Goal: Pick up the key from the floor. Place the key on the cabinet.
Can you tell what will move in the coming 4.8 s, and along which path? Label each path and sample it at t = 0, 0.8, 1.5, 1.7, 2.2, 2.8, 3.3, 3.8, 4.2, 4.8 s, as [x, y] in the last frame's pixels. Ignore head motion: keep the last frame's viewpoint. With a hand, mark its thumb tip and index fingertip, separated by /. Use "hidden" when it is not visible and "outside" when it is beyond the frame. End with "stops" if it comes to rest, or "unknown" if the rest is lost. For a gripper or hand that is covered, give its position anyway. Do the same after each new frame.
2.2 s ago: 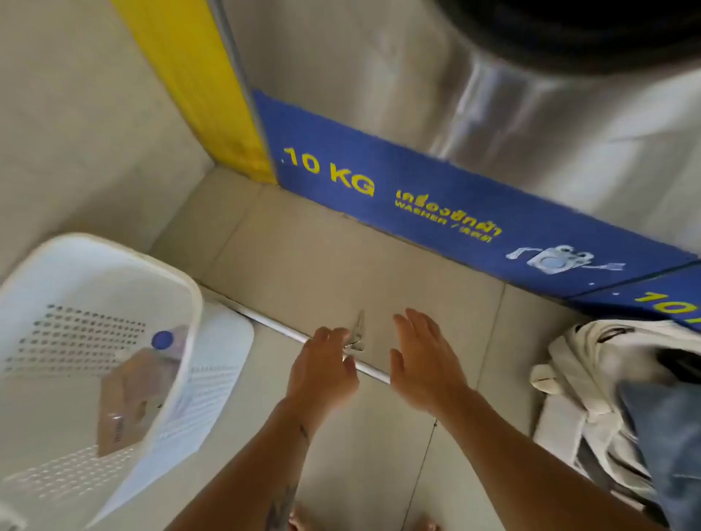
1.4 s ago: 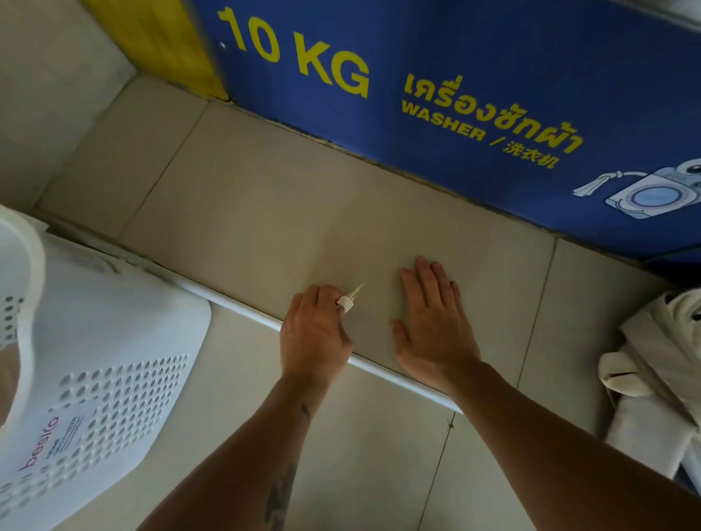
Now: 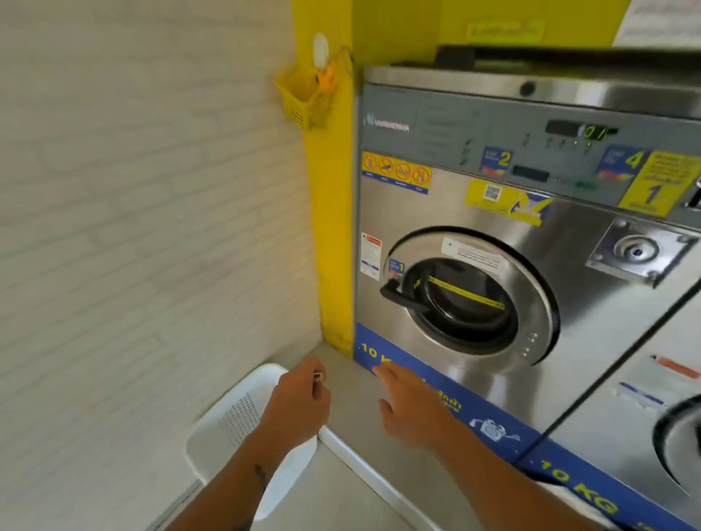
left hand: [313, 384]/[320, 386] outside unknown
right hand: [382, 397]/[378, 367] outside unknown

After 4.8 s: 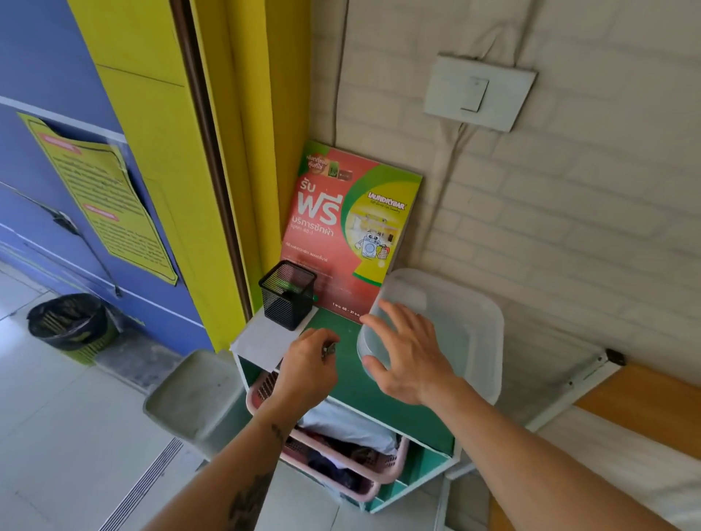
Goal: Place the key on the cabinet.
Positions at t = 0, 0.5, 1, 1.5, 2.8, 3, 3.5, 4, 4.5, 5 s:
left hand: [330, 352]/[339, 338] [327, 351]/[338, 333] [341, 348]/[347, 335] [354, 356]/[365, 343] [361, 353]/[366, 337] [359, 355]/[367, 339] [358, 356]/[366, 339] [360, 354]/[366, 336] [363, 308]/[372, 291] [399, 317]/[391, 287]
right hand: [366, 356]/[365, 317] [366, 357]/[365, 318] [363, 359]/[374, 309] [372, 370]/[387, 306] [374, 365]/[389, 308] [377, 362]/[390, 306] [379, 352]/[391, 299] [388, 344]/[396, 308] [453, 321]/[467, 291] [469, 332]/[494, 311]

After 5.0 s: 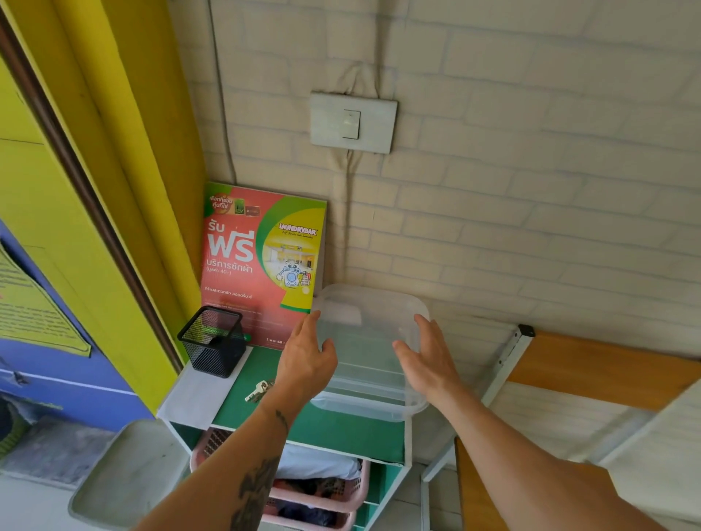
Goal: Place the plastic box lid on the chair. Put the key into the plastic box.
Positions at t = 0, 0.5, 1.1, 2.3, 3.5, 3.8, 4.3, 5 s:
clear plastic box lid: [368, 343] [388, 332] [575, 428] outside [530, 530] stops
left hand: [329, 340]/[318, 312] [351, 335]/[340, 300] [548, 437]/[518, 381] outside/[499, 504] [483, 457]/[506, 441] [372, 408]/[395, 393] [276, 380]/[289, 359] [271, 387]/[277, 387]
right hand: [397, 340]/[417, 313] [426, 332]/[450, 301] [619, 445]/[640, 401] outside/[571, 524] [584, 438]/[566, 395] [481, 407]/[478, 366] [411, 378]/[426, 350] [395, 370]/[417, 346]

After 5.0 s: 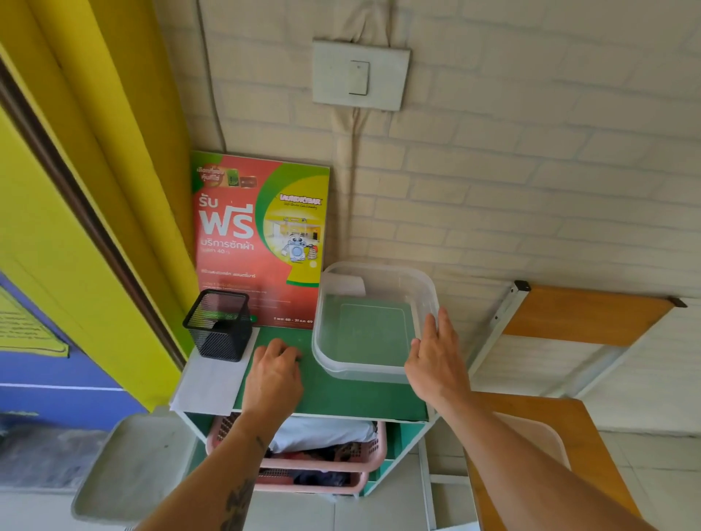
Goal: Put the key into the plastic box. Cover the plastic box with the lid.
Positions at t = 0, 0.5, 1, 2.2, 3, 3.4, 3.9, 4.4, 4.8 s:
small bunch of metal keys: hidden hidden [323, 301] [372, 345] [364, 339] stops
clear plastic box lid: [528, 449] [528, 449] [528, 449] [528, 449] [528, 449] [528, 449] [536, 464] [548, 457] [593, 421]
left hand: [289, 365]/[295, 364] [285, 361]/[292, 357] [328, 294]/[340, 291] [366, 314]/[380, 307] [540, 397]/[557, 396] [539, 454]/[523, 438] [518, 478]/[494, 444] [524, 459]/[511, 430] [558, 421]/[548, 387]
right hand: [415, 335]/[432, 310] [415, 336]/[432, 305] [414, 336]/[434, 305] [419, 335]/[437, 303] [594, 417]/[592, 397] [594, 485]/[589, 462] [567, 487]/[569, 466] [576, 478]/[581, 460] [639, 444]/[641, 421]

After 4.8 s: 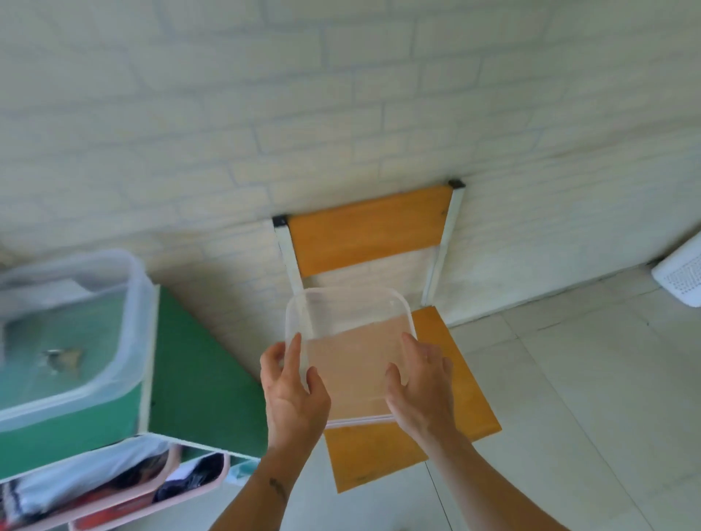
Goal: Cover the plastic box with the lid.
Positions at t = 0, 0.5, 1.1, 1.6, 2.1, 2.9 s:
clear plastic box lid: [353, 355] [197, 314] outside [24, 337] [29, 334] [42, 334]
left hand: [311, 371]/[298, 337] [121, 339]/[90, 289] outside outside outside outside/[2, 288]
right hand: [391, 364]/[402, 335] [231, 327]/[264, 276] [42, 345]/[83, 289] [64, 338]/[98, 291] [60, 338]/[96, 287] [63, 319]/[91, 264]

